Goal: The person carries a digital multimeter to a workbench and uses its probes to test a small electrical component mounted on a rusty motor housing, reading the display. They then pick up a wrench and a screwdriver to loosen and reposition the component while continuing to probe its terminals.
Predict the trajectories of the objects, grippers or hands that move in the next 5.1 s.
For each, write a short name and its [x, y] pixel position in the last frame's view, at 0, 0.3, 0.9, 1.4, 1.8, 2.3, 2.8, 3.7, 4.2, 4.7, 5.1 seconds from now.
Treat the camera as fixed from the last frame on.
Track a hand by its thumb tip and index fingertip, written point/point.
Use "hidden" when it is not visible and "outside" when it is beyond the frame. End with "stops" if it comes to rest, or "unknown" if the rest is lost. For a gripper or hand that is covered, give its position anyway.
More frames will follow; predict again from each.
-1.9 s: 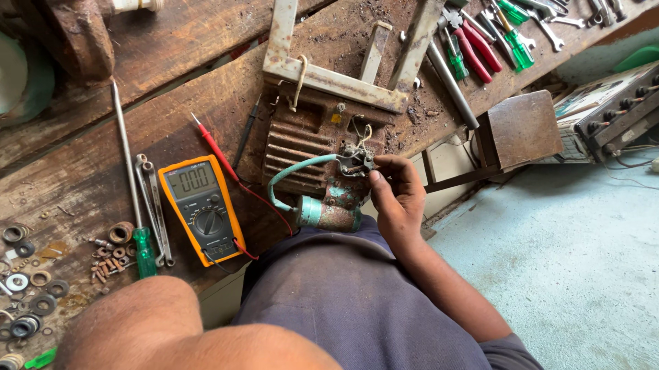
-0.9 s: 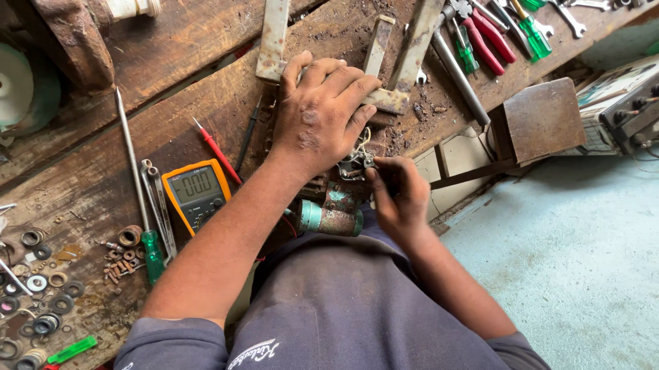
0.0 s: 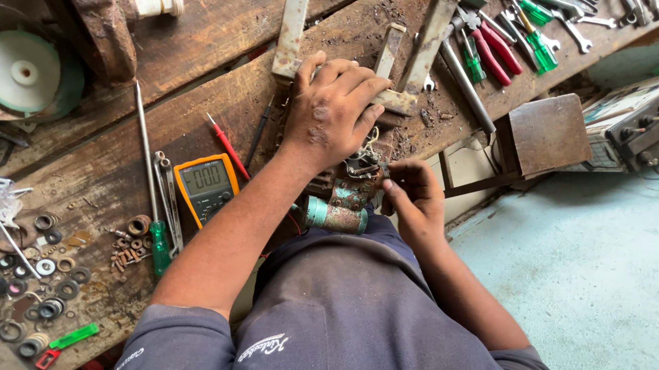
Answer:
small steel open-ended wrench: [386, 177] [377, 177] [385, 165] [423, 145] [419, 137] [412, 140] [408, 141] [411, 149] [409, 151] [408, 151] [403, 153]
left hand: [380, 107]/[383, 83] [379, 106]/[383, 80] [377, 99]/[381, 77] [376, 172]/[374, 158] [370, 162]/[369, 159] [362, 162]/[355, 163] [355, 180]/[340, 180] [369, 173]/[365, 167] [367, 173]/[358, 171] [366, 172]/[357, 170] [350, 186]/[351, 177]
right hand: [390, 187]/[394, 171] [381, 187]/[388, 169] [399, 159]/[388, 149] [430, 150]/[429, 136] [427, 143]/[423, 133] [421, 141]/[414, 136] [416, 142]/[408, 138] [418, 147]/[410, 142] [415, 151]/[408, 147] [414, 152]/[408, 148] [407, 154]/[403, 150]

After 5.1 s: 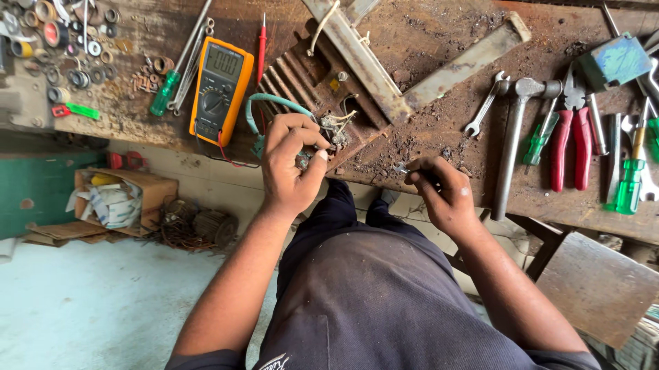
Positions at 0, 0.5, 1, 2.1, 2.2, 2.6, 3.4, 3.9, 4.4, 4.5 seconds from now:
left hand: [321, 149]/[324, 140] [333, 143]/[326, 134] [333, 143]/[325, 135] [334, 141]/[330, 132] [336, 139]/[325, 133] [334, 142]/[331, 132] [340, 139]/[326, 133] [341, 140]/[329, 133] stops
right hand: [414, 175]/[413, 170] [414, 172]/[414, 166] [412, 170]/[413, 165] [426, 170]/[418, 157] [426, 170]/[416, 156] stops

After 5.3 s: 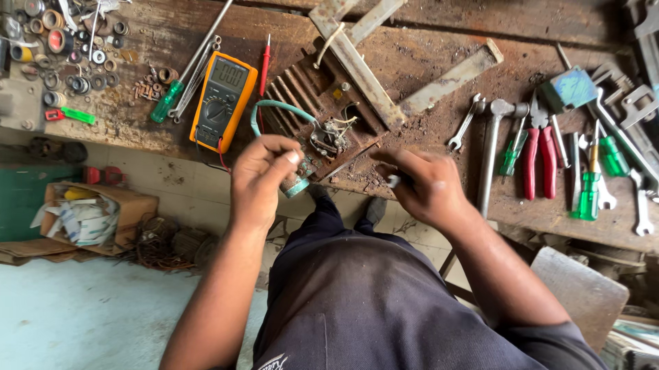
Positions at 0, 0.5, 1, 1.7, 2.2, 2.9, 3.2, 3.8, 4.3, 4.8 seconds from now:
small steel open-ended wrench: [396, 182] hidden hidden hidden [376, 166] hidden hidden hidden hidden [367, 176]
left hand: [296, 158]/[295, 148] [312, 167]/[309, 157] [282, 160]/[280, 149] [311, 163]/[312, 151] [313, 166]/[307, 156] [109, 113]/[99, 108] [125, 108]/[112, 101] [163, 118]/[147, 99] [259, 132]/[250, 118] [345, 154]/[339, 137]
right hand: [388, 172]/[377, 152] [361, 161]/[348, 140] [377, 158]/[361, 145] [379, 162]/[364, 147] [378, 152]/[362, 141] [135, 111]/[114, 101] [119, 109]/[111, 100] [328, 91]/[329, 77] [378, 139]/[377, 112] [369, 163]/[358, 151]

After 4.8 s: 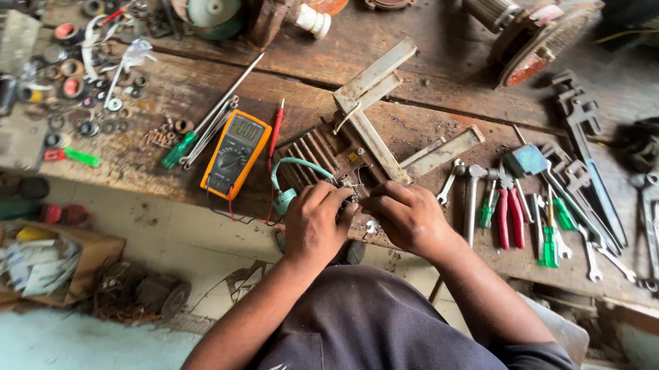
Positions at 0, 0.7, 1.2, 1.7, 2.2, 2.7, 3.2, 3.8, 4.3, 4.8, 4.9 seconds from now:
small steel open-ended wrench: [375, 226] [392, 226] [369, 208] [384, 278] [398, 253] [414, 275] [381, 234] [360, 228] [353, 237] [398, 284] [416, 293]
short cream-colored wire: [355, 184] [355, 184] [357, 207] [360, 227] [363, 211] [378, 234] [368, 214] hidden hidden hidden hidden
left hand: [354, 206]/[349, 192] [346, 205]/[341, 198] [341, 217]/[338, 200] [350, 221]/[352, 202] [347, 221]/[352, 203] [356, 222]/[366, 204] [355, 207]/[351, 206] [350, 199]/[352, 197] [349, 207]/[351, 199] [333, 205]/[329, 194] [325, 199]/[315, 186]
right hand: [375, 215]/[367, 204] [391, 219]/[384, 212] [381, 202]/[365, 189] [369, 266]/[374, 263] [387, 236]/[394, 235] [397, 267]/[398, 261] [371, 227]/[381, 222] [364, 227]/[367, 206] [353, 220]/[361, 214] [389, 280]/[403, 262] [393, 289]/[423, 274]

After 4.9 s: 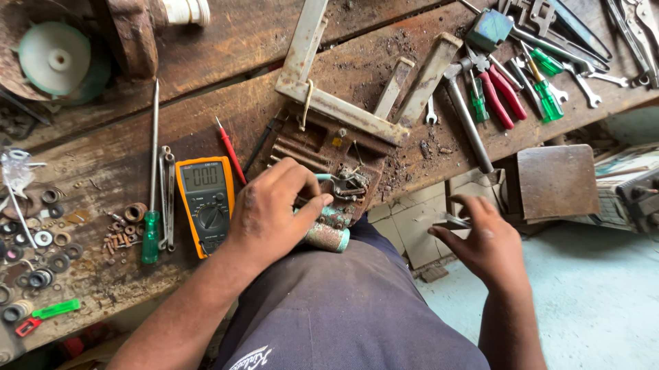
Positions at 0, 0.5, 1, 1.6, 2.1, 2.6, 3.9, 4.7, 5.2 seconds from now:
small steel open-ended wrench: [457, 222] [390, 212] [378, 206] [375, 200] [376, 199] [385, 187] [359, 201] [388, 193] [362, 153]
left hand: [328, 200]/[310, 194] [347, 199]/[348, 175] [349, 193]/[353, 176] [348, 193]/[354, 170] [347, 195]/[355, 171] [345, 191]/[353, 173] [343, 196]/[352, 186] [354, 212]/[357, 197] [370, 253]/[368, 219]
right hand: [434, 230]/[452, 200] [390, 220]/[393, 201] [380, 216]/[383, 200] [375, 208]/[381, 198] [377, 205]/[382, 198] [389, 197]/[380, 178] [345, 256]/[334, 239] [416, 218]/[408, 205] [366, 138]/[359, 125]

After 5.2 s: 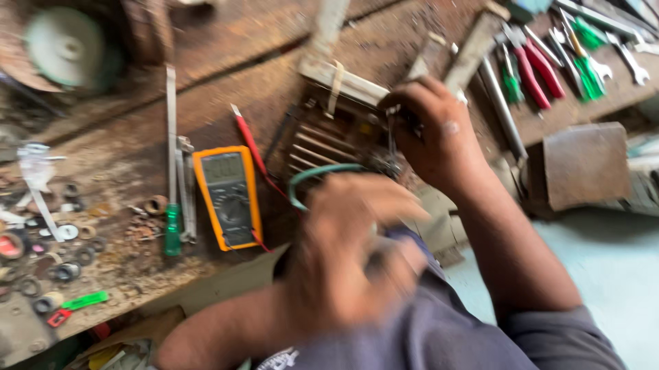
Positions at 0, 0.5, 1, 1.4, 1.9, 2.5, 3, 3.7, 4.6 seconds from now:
small steel open-ended wrench: [392, 139] [397, 166] [401, 189] [411, 156] [403, 171] [394, 189] [409, 147] [397, 187] [468, 173]
right hand: [396, 122]/[390, 108] [364, 192]/[341, 169] [412, 239]/[398, 232] [441, 143]/[441, 132] [348, 194]/[332, 173] [404, 234]/[390, 218] [430, 136]/[417, 121] [409, 228]/[389, 214] [469, 174]/[460, 165]

